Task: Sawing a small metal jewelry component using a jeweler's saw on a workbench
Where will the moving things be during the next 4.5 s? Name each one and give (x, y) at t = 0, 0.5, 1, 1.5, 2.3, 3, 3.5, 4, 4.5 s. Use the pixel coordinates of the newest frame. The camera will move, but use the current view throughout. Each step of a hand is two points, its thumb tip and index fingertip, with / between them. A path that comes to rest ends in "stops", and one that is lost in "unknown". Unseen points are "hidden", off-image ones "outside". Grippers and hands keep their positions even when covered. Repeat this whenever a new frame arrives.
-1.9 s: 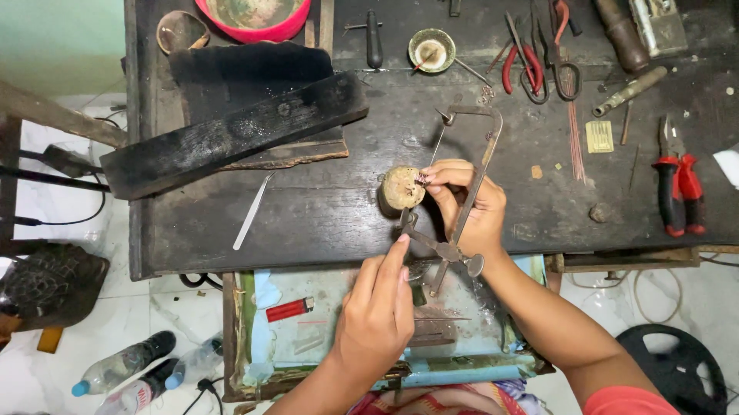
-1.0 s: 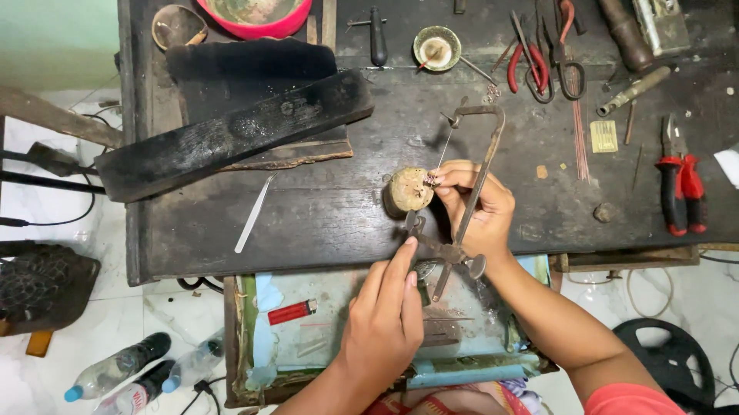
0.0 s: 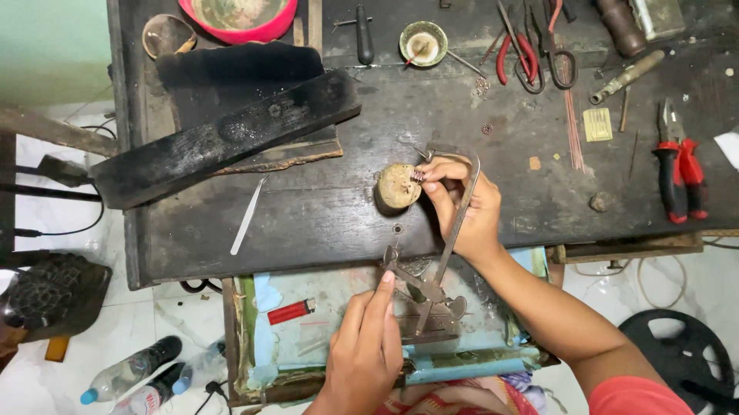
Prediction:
jeweler's saw: (434, 261) (437, 242) (438, 243) (438, 243) (430, 255) (406, 230) (372, 230) (357, 232) (360, 226)
left hand: (387, 308)/(389, 278) (390, 292)/(393, 260) (388, 296)/(392, 263) (392, 292)/(391, 263) (382, 303)/(387, 272) (380, 290)/(381, 256) (377, 297)/(379, 267) (367, 302)/(373, 271) (373, 297)/(378, 265)

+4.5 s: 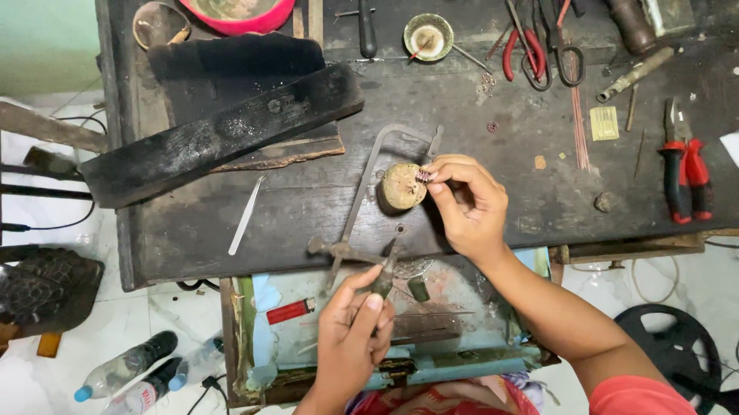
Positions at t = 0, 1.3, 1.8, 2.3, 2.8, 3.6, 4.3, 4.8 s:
jeweler's saw: (365, 226) (365, 222) (351, 245) (349, 239) (433, 259) (436, 242) (437, 242) (446, 229)
left hand: (379, 299)/(383, 265) (377, 295)/(382, 266) (361, 318)/(362, 285) (362, 301)/(361, 274) (387, 304)/(388, 276) (395, 289)/(395, 259) (396, 290)/(396, 260) (399, 279)/(400, 248)

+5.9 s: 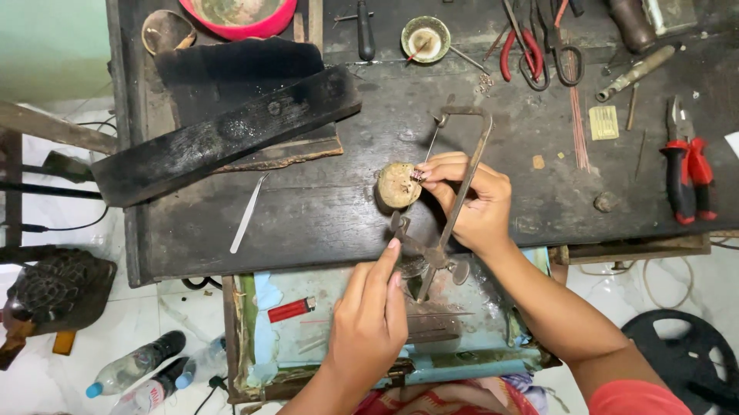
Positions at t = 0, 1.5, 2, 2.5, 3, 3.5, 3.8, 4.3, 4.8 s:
jeweler's saw: (439, 227) (432, 257) (434, 253) (450, 224) (450, 223) (444, 235) (434, 261) (433, 248) (431, 234)
left hand: (395, 278)/(394, 244) (379, 300)/(385, 274) (376, 298)/(386, 272) (393, 271)/(399, 239) (395, 271)/(400, 240) (393, 290)/(396, 255) (380, 316)/(389, 278) (386, 304)/(388, 266) (386, 291)/(389, 257)

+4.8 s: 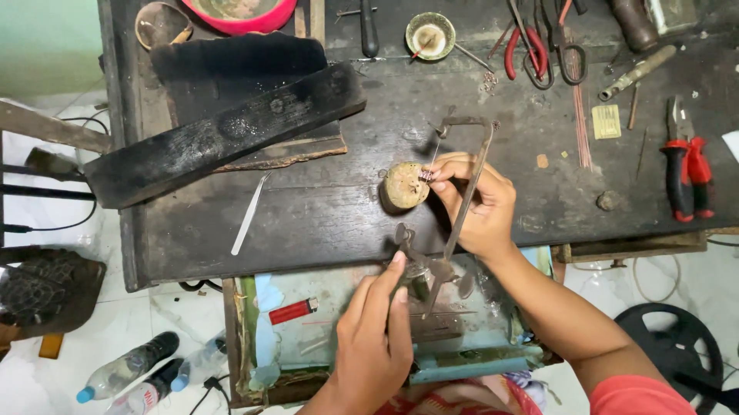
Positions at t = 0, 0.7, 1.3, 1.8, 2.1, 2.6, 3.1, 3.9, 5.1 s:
jeweler's saw: (443, 236) (383, 218) (367, 228) (367, 229) (367, 229) (368, 226) (349, 236) (432, 259) (447, 240)
left hand: (399, 295)/(401, 260) (389, 290)/(393, 258) (381, 302)/(388, 271) (380, 304)/(385, 272) (378, 303)/(384, 269) (380, 302)/(386, 270) (364, 306)/(365, 275) (385, 302)/(386, 274) (401, 294)/(400, 261)

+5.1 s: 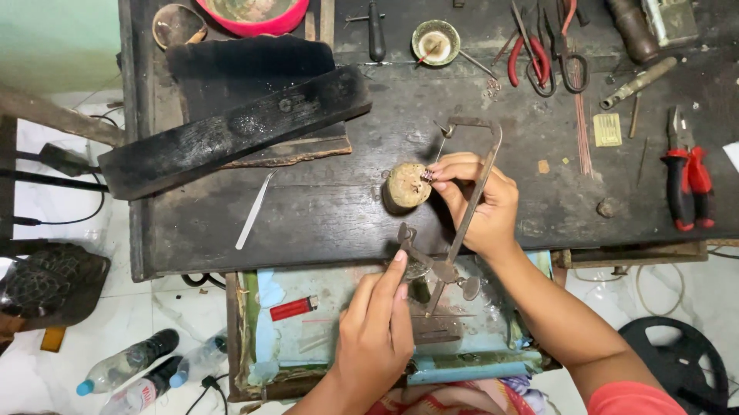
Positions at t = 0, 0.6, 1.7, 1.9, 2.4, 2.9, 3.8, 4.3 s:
jeweler's saw: (447, 236) (452, 223) (438, 233) (450, 219) (440, 253) (450, 238) (447, 242) (450, 234)
left hand: (400, 289)/(400, 256) (402, 277)/(405, 242) (394, 288)/(397, 254) (400, 270)/(403, 236) (390, 300)/(394, 267) (396, 283)/(401, 253) (399, 288)/(397, 265) (395, 278)/(401, 249)

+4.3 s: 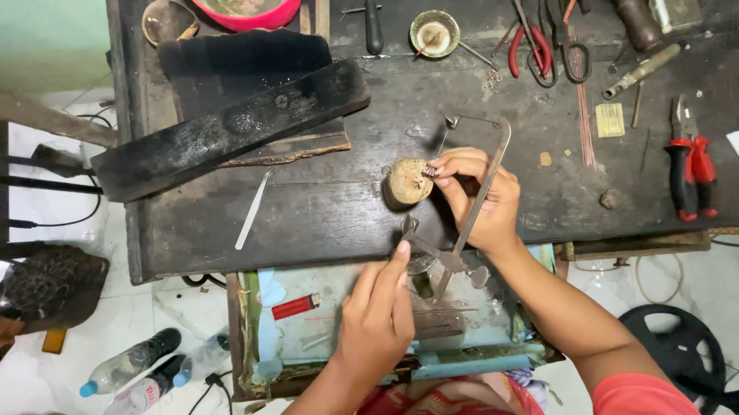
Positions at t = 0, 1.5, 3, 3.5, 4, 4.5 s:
jeweler's saw: (454, 231) (398, 228) (368, 221) (370, 235) (442, 242) (438, 247)
left hand: (399, 276)/(404, 247) (389, 296)/(398, 284) (377, 292)/(385, 266) (375, 308)/(374, 279) (394, 288)/(396, 260) (391, 289)/(389, 263)

